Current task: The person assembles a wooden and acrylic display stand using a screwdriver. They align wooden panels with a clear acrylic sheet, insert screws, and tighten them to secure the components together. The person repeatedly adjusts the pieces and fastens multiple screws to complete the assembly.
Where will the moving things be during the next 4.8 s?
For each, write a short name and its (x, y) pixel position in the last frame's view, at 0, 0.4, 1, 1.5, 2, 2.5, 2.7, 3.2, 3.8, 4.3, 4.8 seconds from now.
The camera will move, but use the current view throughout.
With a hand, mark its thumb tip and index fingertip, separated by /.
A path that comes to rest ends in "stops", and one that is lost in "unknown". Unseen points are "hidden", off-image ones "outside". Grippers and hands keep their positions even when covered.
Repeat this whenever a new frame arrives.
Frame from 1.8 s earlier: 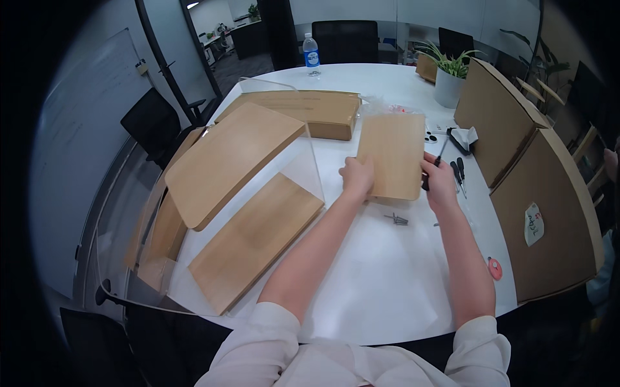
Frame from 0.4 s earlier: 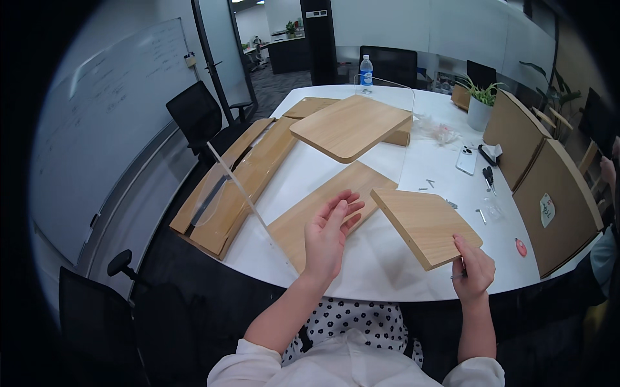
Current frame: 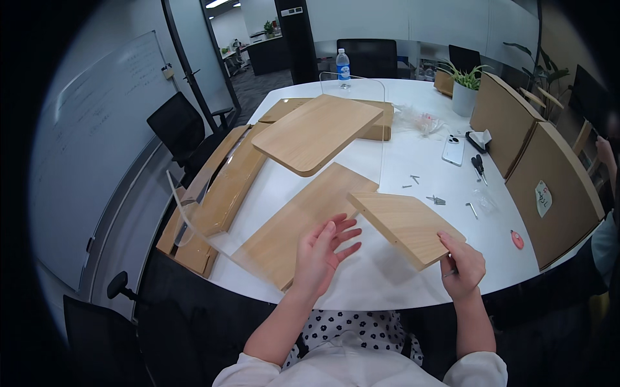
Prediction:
small wooden panel with rounded corners: (407, 224) (396, 230) (374, 217) (387, 238) (364, 229) (325, 228) (318, 223) (313, 220) (313, 228) (305, 236) (297, 235)
black-handled screwdriver: hidden (450, 269) (463, 237) (455, 248) (410, 256) (376, 251) (370, 247) (358, 245) (364, 249) (360, 263) (350, 260)
left hand: (332, 223)/(346, 216) (349, 242)/(358, 235) (345, 265)/(341, 246) (349, 274)/(358, 266) (328, 290)/(337, 282) (202, 249)/(197, 235) (205, 238)/(201, 225) (203, 223)/(223, 207) (234, 258)/(232, 237) (226, 213)/(256, 210) (252, 236)/(262, 209)
right hand: (444, 250)/(443, 237) (435, 245)/(436, 232) (446, 227)/(433, 221) (434, 243)/(423, 226) (386, 255)/(386, 230) (354, 246)/(358, 233) (348, 241)/(351, 229) (335, 238)/(340, 224) (342, 238)/(341, 230) (336, 251)/(333, 245) (337, 250)/(339, 230)

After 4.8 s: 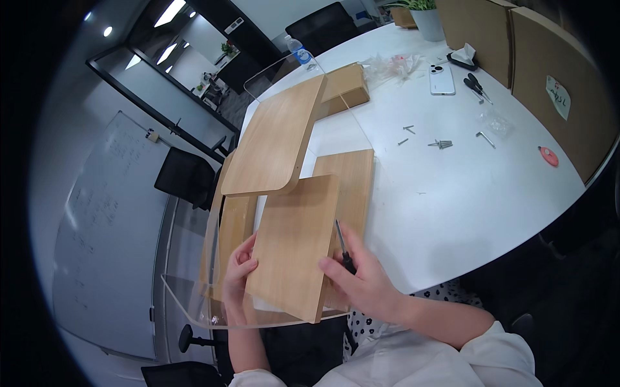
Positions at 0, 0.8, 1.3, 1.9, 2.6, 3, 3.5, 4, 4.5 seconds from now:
small wooden panel with rounded corners: (294, 247) (285, 246) (288, 249) (299, 246) (335, 227) (349, 204) (345, 209) stops
black-handled screwdriver: (347, 259) (336, 196) (358, 266) (357, 249) (416, 207) (426, 177) stops
clear acrylic sheet of the stand: (242, 308) (242, 308) (242, 308) (234, 304) (320, 262) (344, 238) (338, 247) (339, 239) (338, 238)
left hand: (257, 261)/(263, 229) (251, 262)/(264, 232) (252, 261)/(264, 232) (211, 274)/(258, 238) (291, 277)/(314, 251) (317, 261)/(329, 236) (288, 287)/(300, 218) (296, 287)/(312, 227) (307, 284)/(310, 235)
right hand: (325, 255)/(327, 230) (346, 213)/(331, 181) (327, 263)/(328, 244) (326, 256)/(325, 248) (387, 213)/(368, 212) (398, 189)/(381, 186) (402, 191)/(379, 189) stops

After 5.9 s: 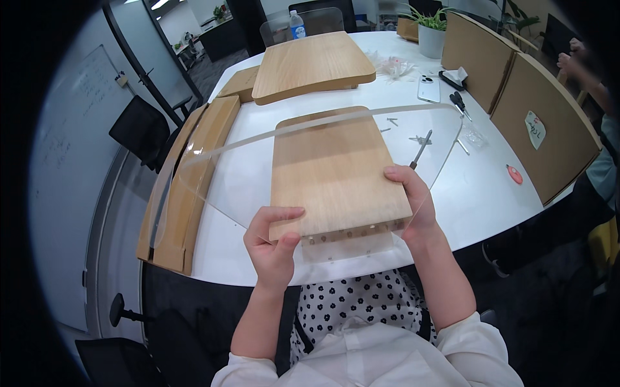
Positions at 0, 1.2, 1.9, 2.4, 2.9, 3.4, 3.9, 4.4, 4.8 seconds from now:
small wooden panel with rounded corners: (336, 174) (336, 175) (355, 158) (436, 180) (429, 186) (428, 187) (427, 188) (394, 178) (335, 170)
black-handled screwdriver: (414, 164) (419, 165) (426, 175) (484, 212) (472, 219) (475, 219) (476, 219) (453, 199) (412, 162)
clear acrylic sheet of the stand: (334, 192) (334, 182) (312, 188) (206, 212) (197, 219) (197, 227) (200, 233) (221, 226) (336, 211)
left hand: (290, 234)/(295, 212) (293, 239)/(299, 213) (256, 234)/(262, 202) (170, 198)/(196, 203) (173, 193)/(197, 189) (187, 209)/(211, 194) (198, 215)/(222, 203) (217, 226)/(244, 211) (245, 236)/(254, 195)
right hand: (386, 167)/(361, 167) (393, 166)/(365, 165) (400, 169)/(385, 164) (467, 203)/(453, 189) (459, 208)/(445, 194) (461, 210)/(446, 196) (462, 211)/(447, 197) (436, 193)/(418, 182) (389, 168)/(367, 170)

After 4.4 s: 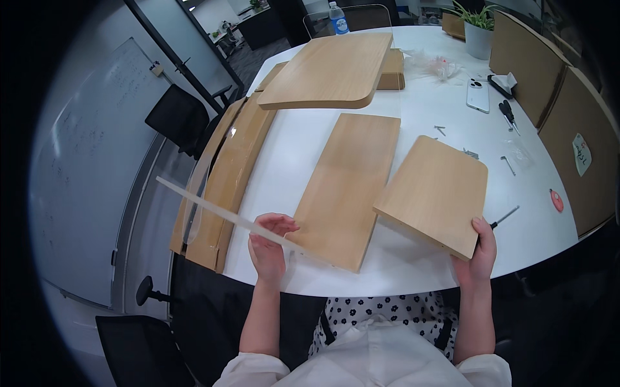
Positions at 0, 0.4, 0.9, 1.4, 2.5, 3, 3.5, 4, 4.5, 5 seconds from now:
small wooden panel with rounded corners: (436, 195) (377, 189) (365, 205) (371, 198) (370, 204) (372, 205) (378, 189) (388, 178) (386, 180) (392, 177)
black-handled screwdriver: (492, 225) (439, 203) (420, 233) (415, 248) (389, 343) (385, 357) (442, 329) (481, 288) (484, 285) (490, 280)
clear acrylic sheet of the stand: (257, 232) (373, 232) (360, 226) (373, 198) (370, 199) (374, 205) (376, 193) (383, 179) stops
left hand: (252, 234)/(281, 217) (279, 254)/(292, 204) (249, 258)/(290, 186) (347, 270)/(350, 244) (345, 249)/(341, 240) (337, 240)/(341, 239) (341, 221)/(345, 223) (358, 215)/(361, 217) (361, 227)/(360, 206) (358, 225)/(360, 211)
right hand: (477, 217)/(460, 202) (433, 190)/(410, 188) (429, 194)/(401, 192) (433, 190)/(407, 188) (413, 247)/(424, 222) (414, 243)/(427, 217) (421, 215)/(426, 192) (433, 200)/(435, 178) stops

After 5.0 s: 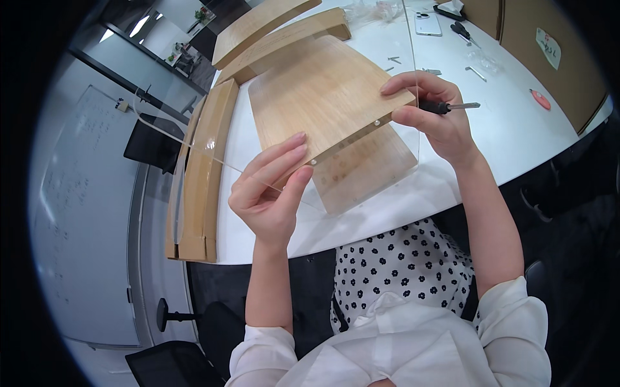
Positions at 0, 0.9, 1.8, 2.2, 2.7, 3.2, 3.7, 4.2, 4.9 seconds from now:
black-handled screwdriver: (440, 107) (440, 109) (457, 109) (437, 105) (437, 93) stops
clear acrylic sheet of the stand: (315, 104) (313, 106) (293, 104) (297, 104) (308, 113) (316, 105) stops
silver screw: hidden hidden hidden hidden hidden (450, 120) (375, 162) (326, 167) (320, 166)
left hand: (309, 168)/(301, 147) (305, 165)/(295, 147) (291, 170)/(284, 157) (293, 175)/(285, 162) (302, 179)/(291, 164) (314, 162)/(304, 148) stops
right hand: (386, 115)/(380, 91) (384, 114)/(375, 89) (437, 129)/(442, 121) (434, 108)/(431, 103) (428, 64)/(424, 63) (461, 128)/(461, 122) (382, 178)/(388, 166) (338, 188)/(346, 179) (334, 189)/(333, 181)

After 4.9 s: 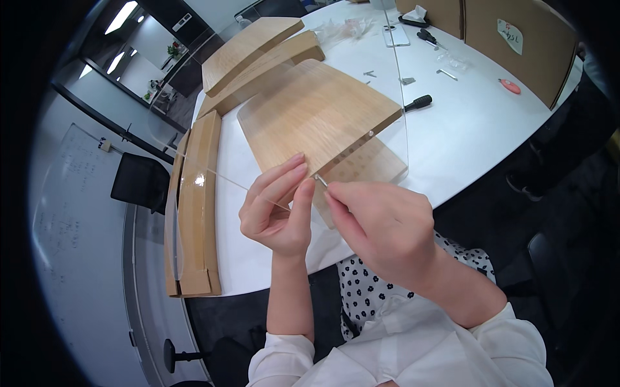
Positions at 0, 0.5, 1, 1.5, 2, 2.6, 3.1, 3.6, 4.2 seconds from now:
clear acrylic sheet of the stand: (305, 124) (323, 121) (328, 126) (328, 126) (328, 127) (329, 127) (334, 130) (341, 133) (346, 138)
silver screw: (323, 182) (335, 186) (344, 189) (342, 188) (339, 190) (341, 193) (346, 195) (341, 190) (341, 196)
left hand: (310, 176)/(299, 166) (324, 178)/(317, 167) (329, 181)/(322, 170) (334, 182)/(325, 171) (333, 184)/(324, 175) (332, 187)/(324, 178) (334, 185)/(326, 177) stops
right hand: (338, 201)/(338, 193) (341, 198)/(348, 191) (343, 197)/(365, 200) (363, 214)/(364, 196) (349, 209)/(367, 219) (353, 213)/(371, 225) (354, 208)/(363, 213) (354, 208)/(370, 220) (455, 97)/(426, 108)

